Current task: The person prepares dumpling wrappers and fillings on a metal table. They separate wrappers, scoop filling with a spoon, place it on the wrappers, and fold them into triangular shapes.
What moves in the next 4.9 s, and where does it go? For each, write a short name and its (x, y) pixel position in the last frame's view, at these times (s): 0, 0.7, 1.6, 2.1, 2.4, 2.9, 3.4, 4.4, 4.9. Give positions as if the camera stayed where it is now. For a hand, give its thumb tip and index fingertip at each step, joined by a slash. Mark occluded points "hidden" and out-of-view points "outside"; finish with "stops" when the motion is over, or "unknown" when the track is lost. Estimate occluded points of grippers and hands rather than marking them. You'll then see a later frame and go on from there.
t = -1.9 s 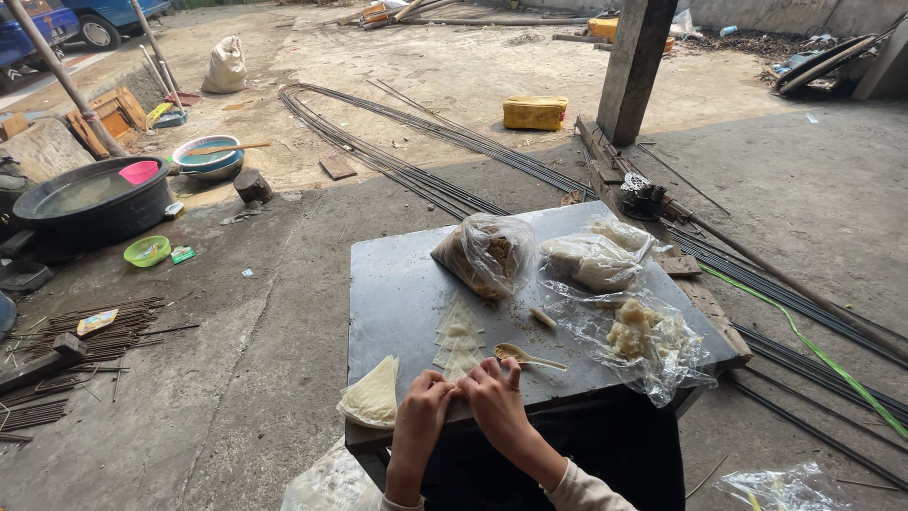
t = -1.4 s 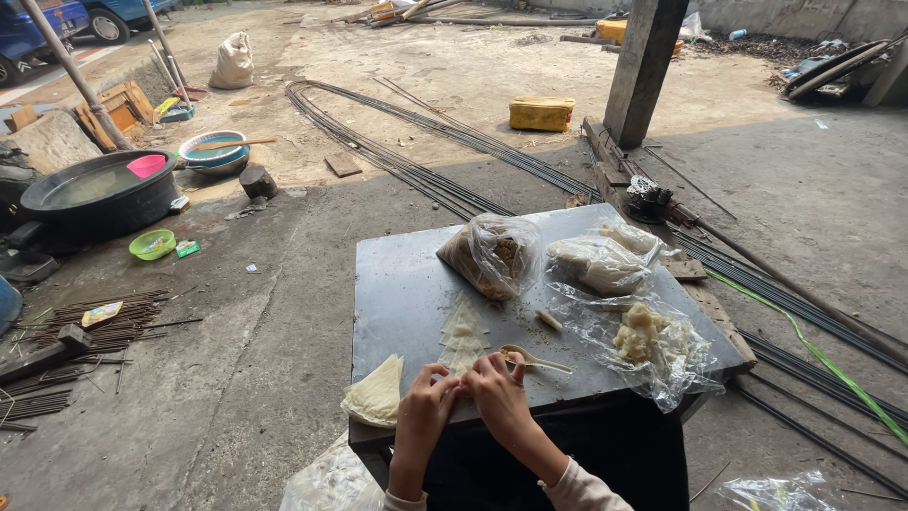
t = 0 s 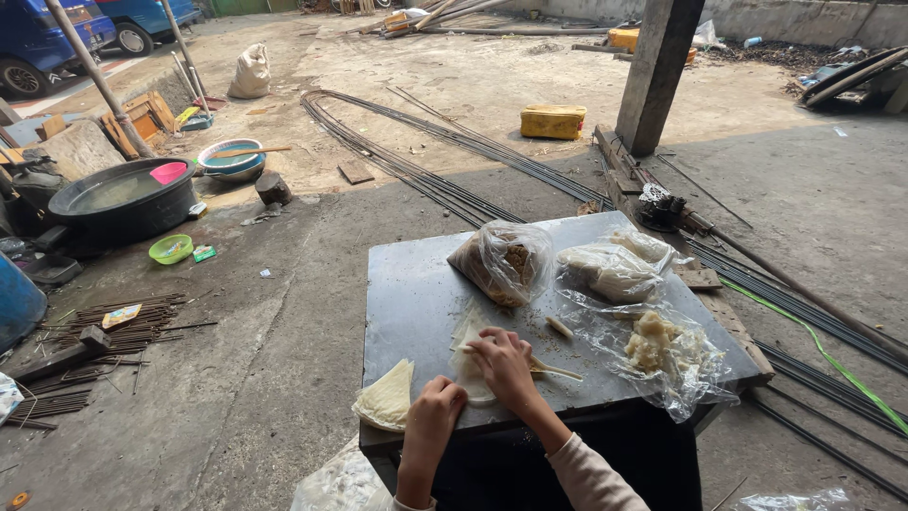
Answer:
small wooden spoon: (545, 369) (542, 365) (526, 271) (514, 342) (497, 396) (532, 359) (521, 363) stops
triangular dumpling wrapper: (471, 349) (556, 339) stops
triangular dumpling wrapper: (475, 385) (475, 385) (475, 385) (475, 385) (494, 396) (499, 398) (487, 394) (484, 394) (469, 389)
left hand: (466, 398)/(462, 396) (464, 408)/(461, 405) (462, 411)/(459, 407) (465, 429)/(462, 423) (471, 426)/(467, 420) (475, 430)/(474, 405) (472, 437)/(473, 419) (472, 407)/(468, 400) (468, 405)/(463, 399)
right hand: (475, 355)/(473, 340) (550, 372)/(561, 363) (527, 270)/(533, 271) (531, 342)/(531, 340) (515, 400)/(510, 390) (542, 361)/(547, 357) (499, 436)/(502, 418) (479, 399)/(483, 395) (473, 399)/(475, 395)

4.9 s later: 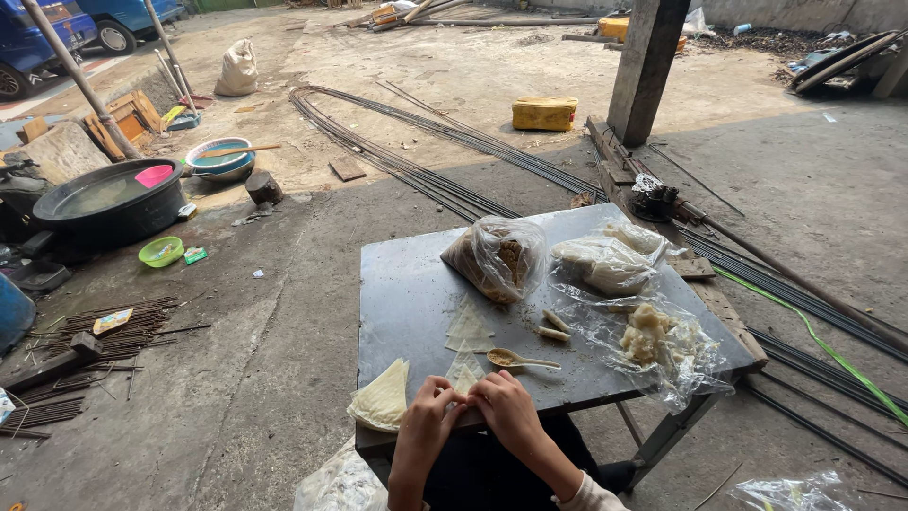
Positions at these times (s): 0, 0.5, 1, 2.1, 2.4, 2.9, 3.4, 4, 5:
small wooden spoon: (515, 359) (515, 359) (515, 359) (515, 359) (515, 359) (515, 359) (515, 359) hidden (516, 341)
triangular dumpling wrapper: (464, 397) (460, 397) (459, 393) (455, 391) (452, 389) (455, 363) (457, 357) (475, 379) (540, 353)
triangular dumpling wrapper: (465, 370) (465, 370) (465, 370) (465, 370) (465, 370) (465, 370) (465, 370) (474, 400) (471, 393)
left hand: (465, 406)/(460, 400) (458, 401)/(455, 397) (457, 395)/(453, 388) (448, 400)/(447, 383) (447, 400)/(445, 389) (448, 403)/(447, 398) (458, 404)/(454, 403) (466, 426)/(460, 418) (478, 421)/(473, 419)
right hand: (470, 399)/(472, 395) (467, 402)/(468, 399) (464, 395)/(465, 390) (461, 382)/(461, 380) (460, 383)/(459, 375) (454, 372)/(460, 341) (467, 354)/(471, 350) (482, 380)/(487, 373) (543, 326)/(545, 332)

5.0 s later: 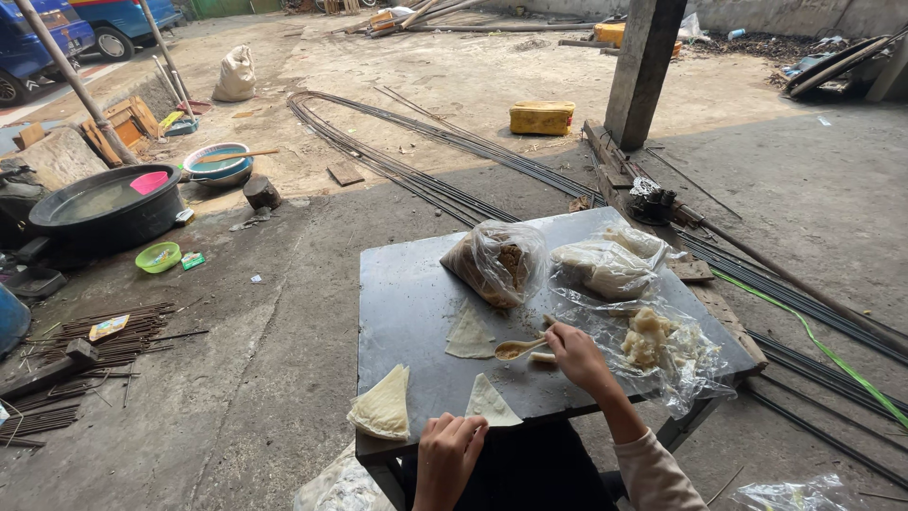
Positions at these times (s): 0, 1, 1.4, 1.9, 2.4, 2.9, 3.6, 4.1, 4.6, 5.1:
small wooden spoon: (524, 346) (532, 271) (527, 275) (546, 279) (494, 397) (487, 410) (526, 269) (535, 266) (508, 381) (496, 408)
triangular dumpling wrapper: (490, 403) (490, 403) (490, 403) (490, 403) (476, 407) (476, 402) (475, 401) (464, 402) (474, 400) (484, 400)
left hand: (485, 427)/(481, 425) (481, 415)/(477, 413) (478, 422)/(475, 419) (472, 427)/(469, 421) (470, 432)/(466, 428) (472, 429)/(466, 420) (473, 430)/(466, 406) (467, 431)/(460, 411) (471, 430)/(463, 410) (476, 431)/(464, 409)
right hand: (548, 331)/(550, 336) (545, 261)/(551, 265) (538, 265)/(538, 274) (574, 273)/(573, 280) (515, 384)/(517, 382) (510, 410)/(509, 399) (529, 266)/(539, 267) (555, 260)/(560, 264) (530, 366)/(533, 369) (514, 413)/(517, 403)

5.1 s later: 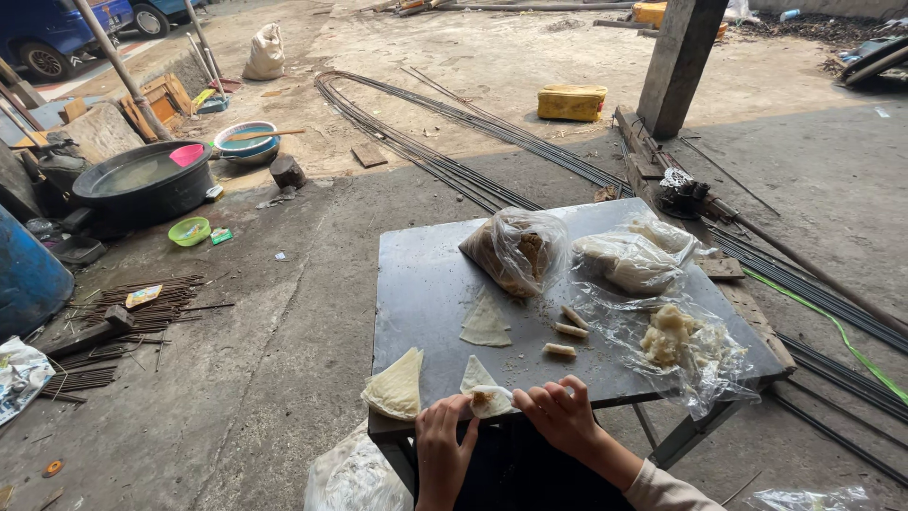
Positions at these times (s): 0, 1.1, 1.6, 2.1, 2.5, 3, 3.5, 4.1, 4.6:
small wooden spoon: (497, 397) (518, 356) stops
triangular dumpling wrapper: (484, 389) (478, 386) (478, 382) (476, 380) (476, 380) (473, 382) (475, 380) (465, 376) (462, 372)
left hand: (477, 418)/(466, 396) (477, 418)/(476, 407) (476, 414)/(475, 405) (475, 388)/(471, 375) (473, 394)/(472, 388) (470, 393)/(467, 388) (470, 392)/(466, 385) (464, 389)/(459, 374) (460, 385)/(455, 368)
right hand: (515, 403)/(518, 393) (489, 420)/(491, 389) (484, 420)/(485, 400) (485, 385)/(488, 382) (482, 397)/(484, 389) (477, 393)/(477, 390) (481, 390)/(479, 384) (473, 382)/(467, 373) (466, 375)/(464, 365)

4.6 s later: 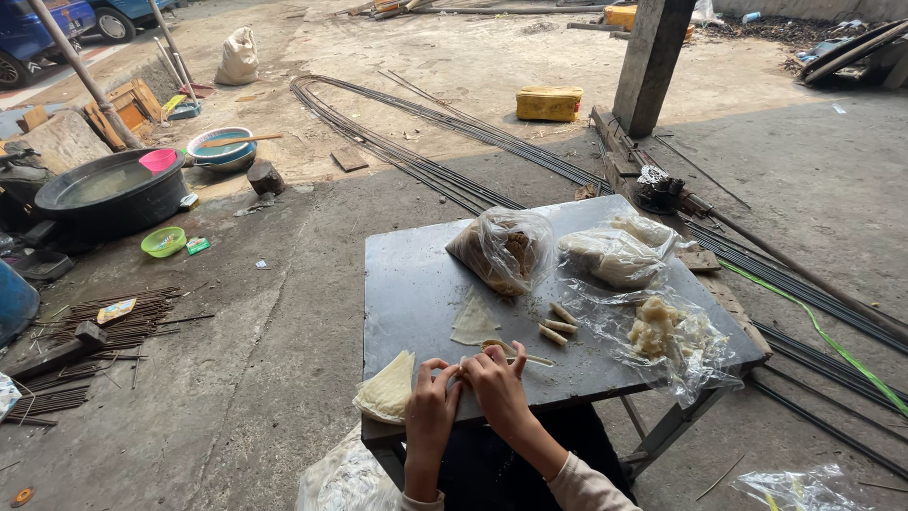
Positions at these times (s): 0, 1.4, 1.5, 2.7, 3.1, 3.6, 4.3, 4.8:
small wooden spoon: (511, 352) (510, 350) (511, 353) (538, 284) (505, 376) (501, 378) (528, 349) (528, 349)
triangular dumpling wrapper: (461, 370) (556, 316) stops
triangular dumpling wrapper: (474, 324) (478, 318) (481, 320) (482, 383) stops
left hand: (460, 383)/(454, 367) (464, 342)/(464, 336) (467, 337)/(465, 336) (472, 402)/(471, 396) (479, 408)/(476, 402) stops
right hand: (465, 373)/(463, 364) (529, 355)/(536, 347) (530, 347)/(535, 346) (558, 281)/(559, 284) (521, 372)/(524, 367) (522, 373)/(525, 369) (507, 404)/(508, 388) (511, 400)/(515, 392)

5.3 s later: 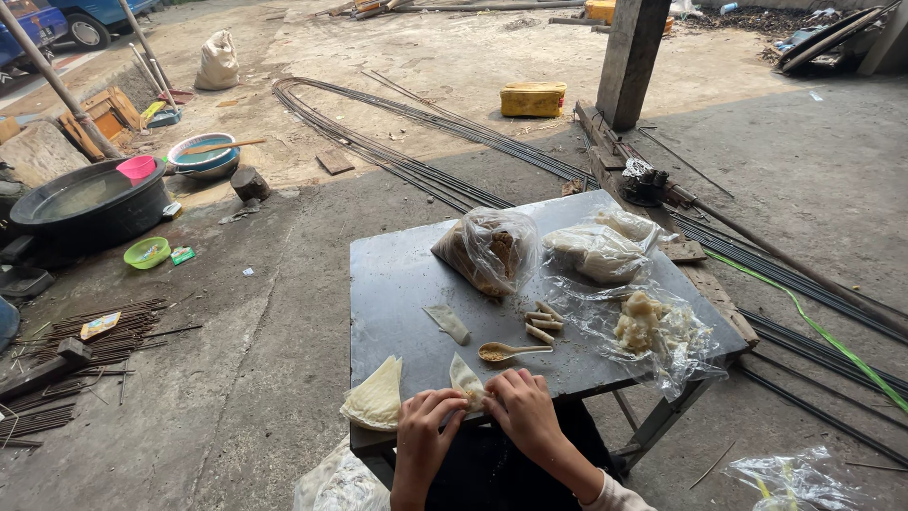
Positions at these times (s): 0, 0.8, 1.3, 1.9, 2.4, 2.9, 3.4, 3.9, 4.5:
triangular dumpling wrapper: (467, 385) (458, 375) (463, 372) (464, 374) (460, 375) (458, 374) (452, 373) (445, 367) (453, 342)
left hand: (465, 412)/(463, 403) (457, 393)/(453, 383) (459, 391)/(456, 384) (460, 390)/(454, 385) (458, 388)/(453, 382) (454, 388)/(449, 377) (452, 389)/(445, 373) (445, 388)/(436, 369) (432, 388)/(426, 371)
right hand: (484, 401)/(489, 390) (466, 385)/(466, 382) (467, 390)/(469, 384) (468, 392)/(468, 386) (468, 387)/(466, 379) (464, 383)/(461, 374) (458, 380)/(454, 371) (455, 370)/(447, 356) (459, 347)/(458, 333)

